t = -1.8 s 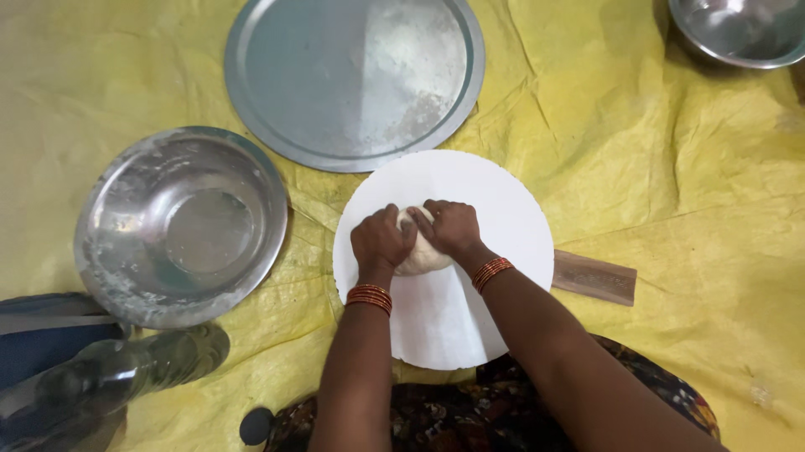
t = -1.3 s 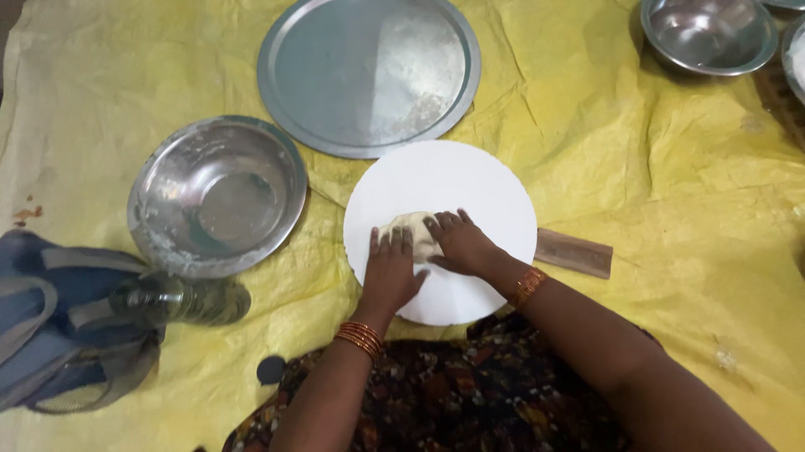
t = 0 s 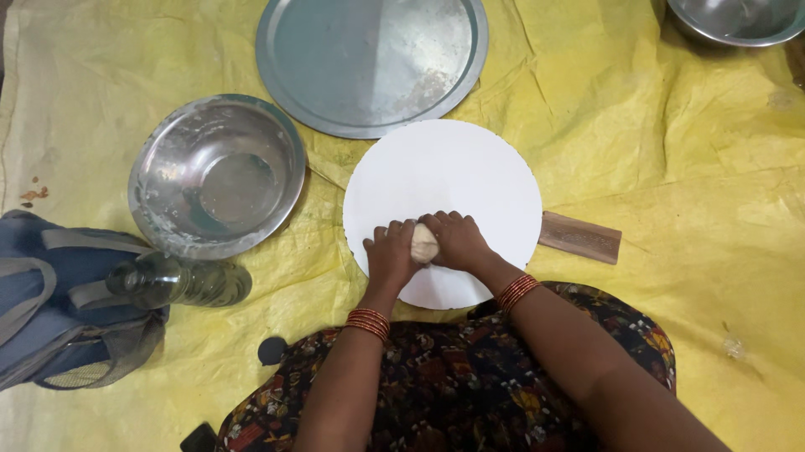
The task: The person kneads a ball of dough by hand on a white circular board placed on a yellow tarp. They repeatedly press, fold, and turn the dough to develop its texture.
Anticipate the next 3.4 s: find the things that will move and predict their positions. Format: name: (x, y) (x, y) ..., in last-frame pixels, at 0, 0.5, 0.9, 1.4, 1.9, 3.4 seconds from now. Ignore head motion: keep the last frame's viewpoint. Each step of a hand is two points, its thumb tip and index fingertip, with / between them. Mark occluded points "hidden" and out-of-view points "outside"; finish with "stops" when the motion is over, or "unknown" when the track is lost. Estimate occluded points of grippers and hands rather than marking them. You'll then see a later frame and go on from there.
pale lump of dough: (424, 242) (427, 233) (438, 242) (432, 235) (436, 215) (439, 222)
left hand: (428, 265)/(413, 224) (420, 250)/(402, 224) (408, 250)/(386, 224) (373, 234)/(345, 203) (442, 263)/(412, 203) (407, 321)/(389, 286)
right hand: (426, 258)/(424, 222) (442, 235)/(446, 220) (464, 243)/(467, 224) (472, 213)/(483, 167) (421, 235)/(421, 198) (453, 252)/(449, 227)

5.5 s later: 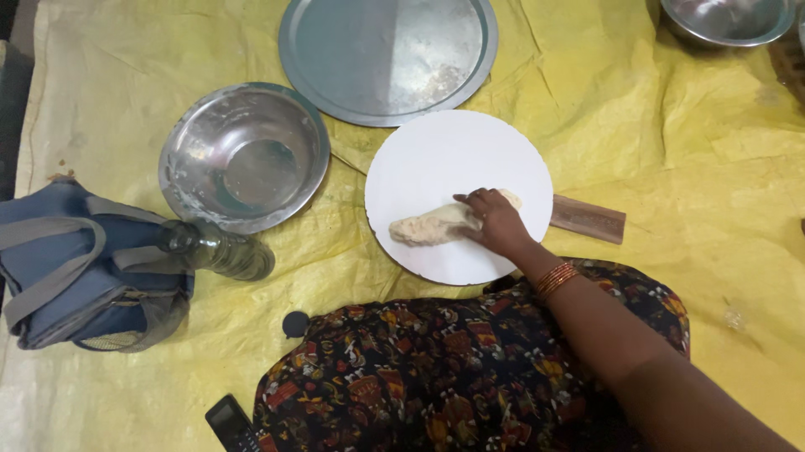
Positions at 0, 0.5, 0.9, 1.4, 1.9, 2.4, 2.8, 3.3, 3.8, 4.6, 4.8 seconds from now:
pale lump of dough: (453, 220) (458, 218) (470, 177) (450, 205) (457, 200) (454, 178) (459, 208) (461, 199) (453, 200) (469, 225) (466, 217)
right hand: (455, 230)/(457, 195) (434, 242)/(438, 204) (449, 199)/(466, 156) (447, 206)/(450, 186) (405, 244)/(402, 209) (385, 190)/(401, 184) (413, 258)/(410, 225) (388, 232)/(404, 222) (386, 232)/(398, 211) (471, 239)/(470, 208) (466, 254)/(453, 207)

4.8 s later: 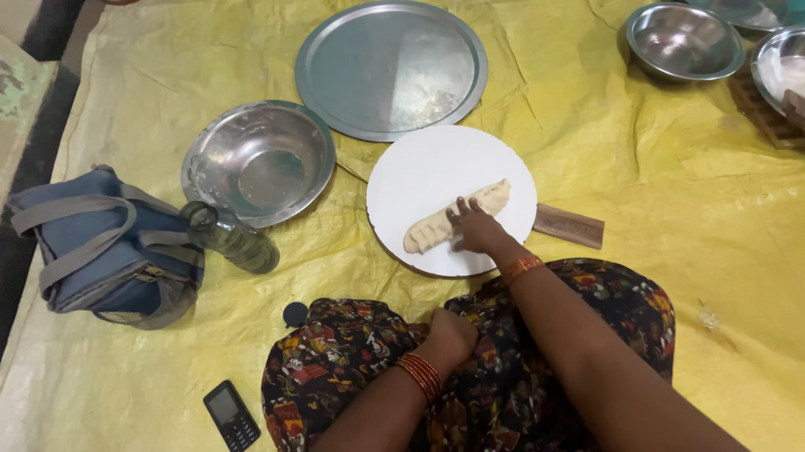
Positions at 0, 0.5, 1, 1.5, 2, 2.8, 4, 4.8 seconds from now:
pale lump of dough: (457, 217) (455, 217) (452, 219) (441, 197) (439, 197) (443, 206) (436, 203) (436, 188)
left hand: (461, 339)/(458, 342) (458, 327)/(446, 315) (443, 279)/(437, 271) (446, 292)/(441, 286) (442, 282)/(441, 284) (438, 282)/(436, 284) (439, 274)/(436, 279) (438, 289)/(438, 292)
right hand: (456, 251)/(446, 209) (441, 252)/(445, 205) (432, 247)/(439, 202) (410, 202)/(431, 198) (418, 211)/(430, 191) (412, 210)/(422, 208) (420, 219)/(422, 208) (432, 190)/(451, 181)

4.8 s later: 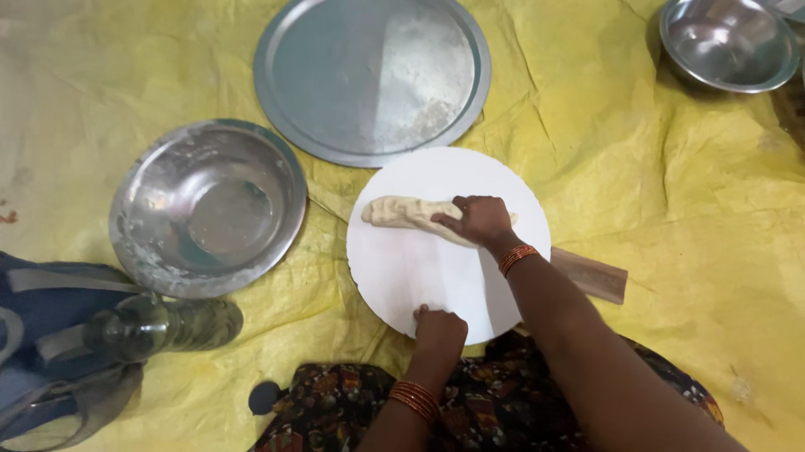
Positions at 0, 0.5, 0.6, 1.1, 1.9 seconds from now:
pale lump of dough: (439, 218) (439, 247) (441, 252) (435, 254) (431, 244)
left hand: (441, 338)/(441, 343) (447, 317)/(447, 322) (448, 315)/(448, 319) (446, 325)/(445, 328) (447, 313)/(447, 317)
right hand: (435, 223)/(456, 207) (443, 291)/(452, 247) (450, 301)/(455, 263) (444, 258)/(465, 242) (459, 288)/(461, 236)

